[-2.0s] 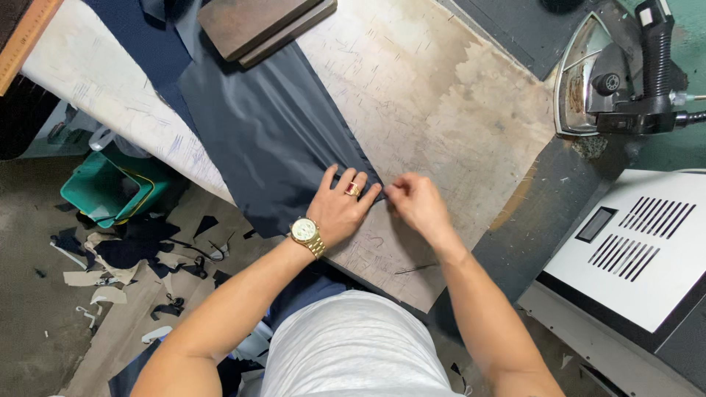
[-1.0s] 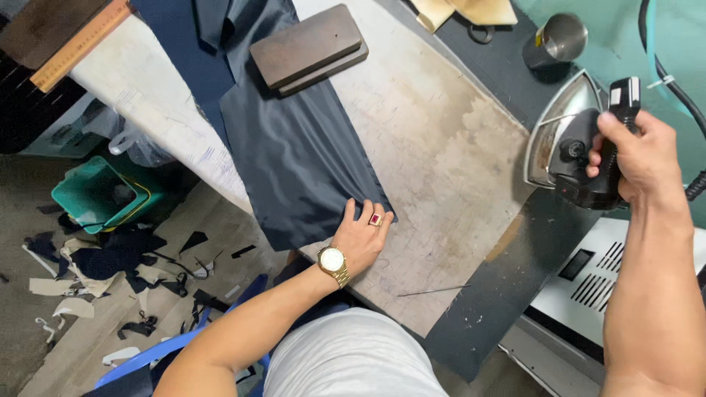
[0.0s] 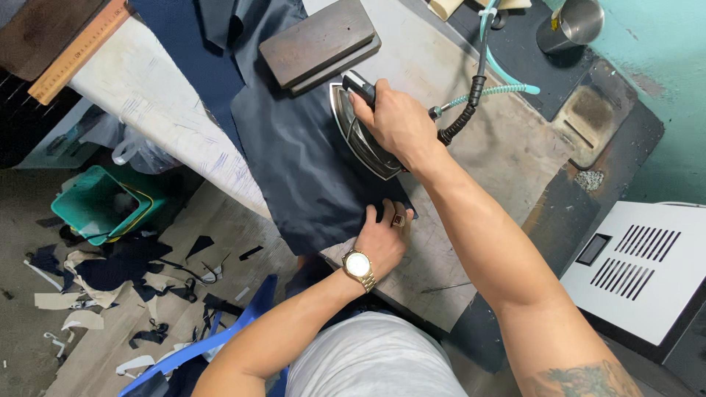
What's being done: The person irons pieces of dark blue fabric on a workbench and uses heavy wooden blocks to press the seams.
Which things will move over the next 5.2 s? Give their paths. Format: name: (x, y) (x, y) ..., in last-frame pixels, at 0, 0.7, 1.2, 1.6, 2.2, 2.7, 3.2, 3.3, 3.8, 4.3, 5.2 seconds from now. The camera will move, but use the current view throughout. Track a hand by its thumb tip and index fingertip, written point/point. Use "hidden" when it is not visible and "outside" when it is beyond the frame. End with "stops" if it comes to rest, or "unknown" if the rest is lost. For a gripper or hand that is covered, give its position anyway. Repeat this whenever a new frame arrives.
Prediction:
steam iron with black handle: (375, 127) (380, 136) (367, 127) (377, 136) (367, 134) (384, 163) (404, 177) (408, 179) (414, 177) (416, 178) (422, 184)
dark brown pressing block: (317, 42) (317, 42) (317, 42) (317, 42) (317, 42) (317, 42) (317, 42) (317, 42) (317, 42) (339, 68) (370, 104)
left hand: (402, 229)/(406, 210) (401, 230)/(407, 207) (401, 228)/(406, 208) (401, 228)/(408, 207) (404, 228)/(404, 214) (397, 240)/(406, 219) (409, 273)/(402, 274) (410, 272)/(406, 270) (347, 147)/(349, 145) unknown
right hand: (349, 96)/(381, 108) (359, 106)/(389, 121) (347, 91)/(378, 106) (356, 105)/(386, 120) (344, 101)/(374, 110) (361, 143)/(389, 147) (383, 164)/(409, 170) (387, 167)/(412, 174) (396, 168)/(421, 177) (397, 171)/(421, 178) (401, 176)/(424, 186)

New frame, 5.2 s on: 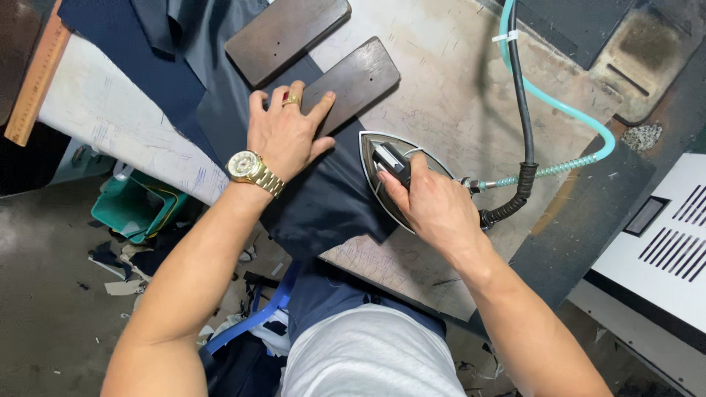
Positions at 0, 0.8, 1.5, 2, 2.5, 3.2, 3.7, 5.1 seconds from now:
steam iron with black handle: (411, 180) (441, 209) (514, 212) (496, 127) (446, 62) (438, 44) (440, 44) (378, 43)
dark blue fabric piece with lining: (248, 116) (248, 116) (248, 116) (248, 116) (248, 116) (261, 117) (265, 124) (263, 116)
dark brown pressing block: (342, 88) (329, 106) (380, 178) stops
dark brown pressing block: (287, 33) (287, 33) (287, 33) (287, 33) (344, 83) (396, 193) stops
left hand: (331, 135)/(331, 93) (318, 107)/(349, 82) (390, 179)/(404, 164) (355, 124)/(371, 88) (339, 125)/(359, 84) outside outside outside
right hand: (383, 176)/(415, 180) (413, 214)/(449, 209) (496, 235)/(526, 220) (479, 92)/(509, 106) (433, 17)/(469, 44) (427, 10)/(462, 37) (427, 12)/(463, 40) (362, 32)/(381, 34)

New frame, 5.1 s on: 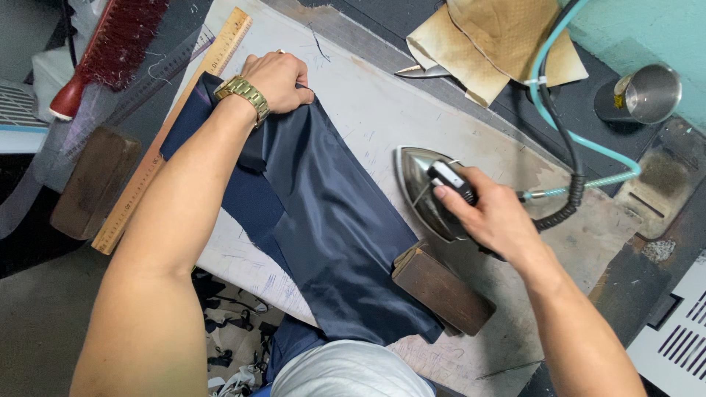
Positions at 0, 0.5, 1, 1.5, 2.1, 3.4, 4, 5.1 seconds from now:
steam iron with black handle: (449, 196) (382, 182) (364, 163) (358, 158) (362, 160) (467, 185) (507, 203) (507, 203)
dark brown pressing block: (445, 292) (445, 292) (445, 292) (445, 292) (445, 292) (445, 292) (378, 194) (406, 133)
left hand: (312, 98)/(301, 91) (306, 92)/(291, 87) (306, 90)/(291, 83) (307, 92)/(293, 84) (304, 92)/(292, 83) (303, 90)/(290, 81) stops
right hand: (439, 192)/(448, 183) (352, 172)/(384, 177) (331, 145)/(364, 150) (325, 147)/(360, 151) (329, 143)/(363, 150) (443, 192)/(464, 169) (355, 207)/(367, 187) (397, 231)/(412, 212)

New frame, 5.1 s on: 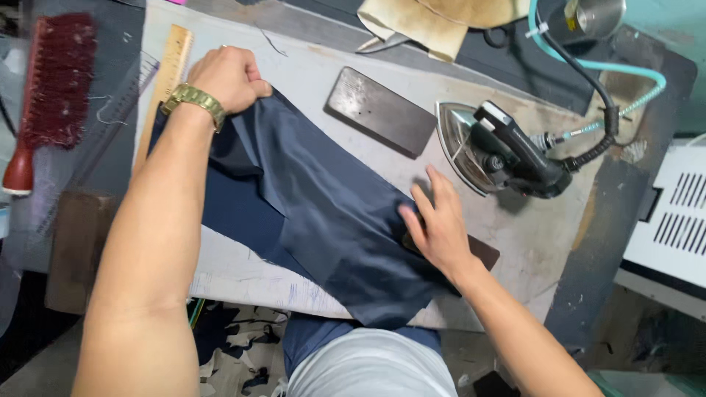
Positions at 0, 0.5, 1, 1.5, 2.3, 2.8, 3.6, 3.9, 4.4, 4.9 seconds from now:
dark blue fabric piece with lining: (314, 204) (347, 216) (380, 268) (424, 295) (405, 284) (405, 284) (353, 255) (350, 252) (346, 233) (363, 238)
dark brown pressing block: (455, 247) (455, 247) (455, 247) (587, 262) (492, 278) (472, 265) stops
dark brown pressing block: (381, 111) (381, 111) (381, 111) (381, 111) (401, 176) (480, 266) stops
left hand: (269, 93)/(255, 90) (266, 90)/(251, 89) (314, 161)/(303, 159) (364, 191)/(349, 180) (384, 193)/(399, 143) (403, 261)/(393, 229) (244, 131)/(239, 110) (257, 187)/(260, 173) (270, 202)/(269, 192) (350, 184)/(350, 156)
right hand: (401, 210)/(411, 188) (475, 251)/(482, 244) (484, 299)/(487, 281) (516, 245)/(530, 227) (467, 288)/(496, 258) (468, 284)/(481, 255) (348, 182)/(341, 174) (336, 196)/(336, 177) (351, 208)/(351, 195) (354, 240)/(359, 225)

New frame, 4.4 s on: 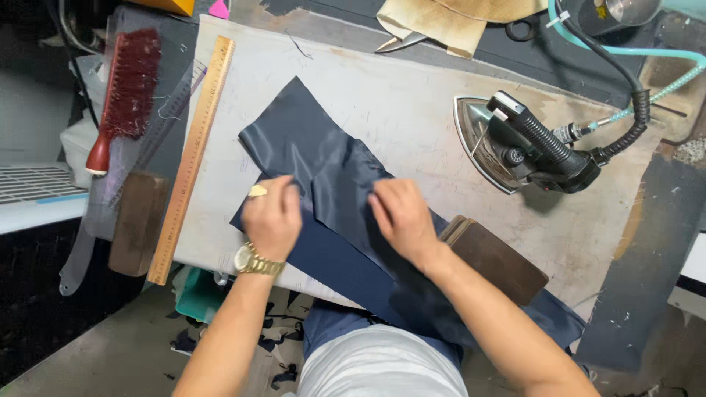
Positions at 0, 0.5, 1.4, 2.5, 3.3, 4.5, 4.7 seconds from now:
steam iron with black handle: (516, 146) (516, 146) (516, 146) (516, 146) (516, 146) (430, 190) (430, 191)
dark blue fabric piece with lining: (362, 221) (381, 228) (376, 235) (376, 231) (376, 230) (373, 233) (370, 233)
left hand: (295, 189)/(294, 180) (372, 179)/(374, 152) (362, 153)/(353, 149) (343, 153)/(348, 141) (363, 158)/(345, 155) (360, 160)/(351, 150) (361, 161)/(350, 148)
right hand: (368, 197)/(369, 185) (372, 230)/(377, 216) (321, 200)/(319, 189) (357, 215)/(359, 199) (352, 214)/(356, 199) (421, 202)/(432, 183) (410, 201)/(434, 189)

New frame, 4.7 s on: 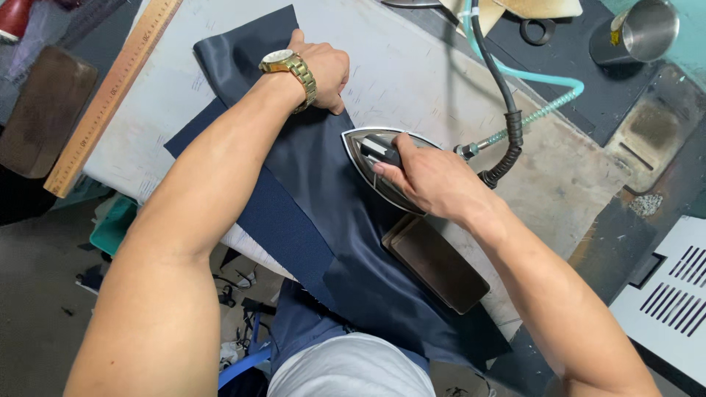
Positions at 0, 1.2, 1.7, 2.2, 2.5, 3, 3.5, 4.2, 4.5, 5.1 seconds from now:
steam iron with black handle: (399, 169) (383, 148) (386, 146) (380, 150) (380, 149) (379, 143) (383, 151) (524, 156) stops
dark blue fabric piece with lining: (325, 196) (321, 199) (320, 193) (317, 198) (317, 196) (317, 197) (318, 194) (322, 193) (317, 193) (308, 181)
dark brown pressing block: (440, 265) (440, 265) (440, 265) (440, 265) (440, 265) (440, 265) (440, 265) (439, 262) (400, 184) (369, 151)
left hand: (336, 117)/(328, 99) (330, 95)/(310, 50) (332, 93)/(310, 51) (330, 96)/(306, 53) (332, 96)/(306, 56) (328, 95)/(305, 53) (331, 95)/(303, 60) (330, 96)/(301, 62) (332, 97)/(310, 55) (331, 95)/(310, 63)
right hand: (376, 167)/(405, 163) (358, 133)/(394, 137) (357, 138)/(393, 139) (351, 140)/(386, 137) (350, 140)/(387, 141) (351, 130)/(386, 133) (354, 144)/(390, 144) (410, 272)/(429, 251) (368, 189)/(387, 168) (336, 146)/(351, 124)

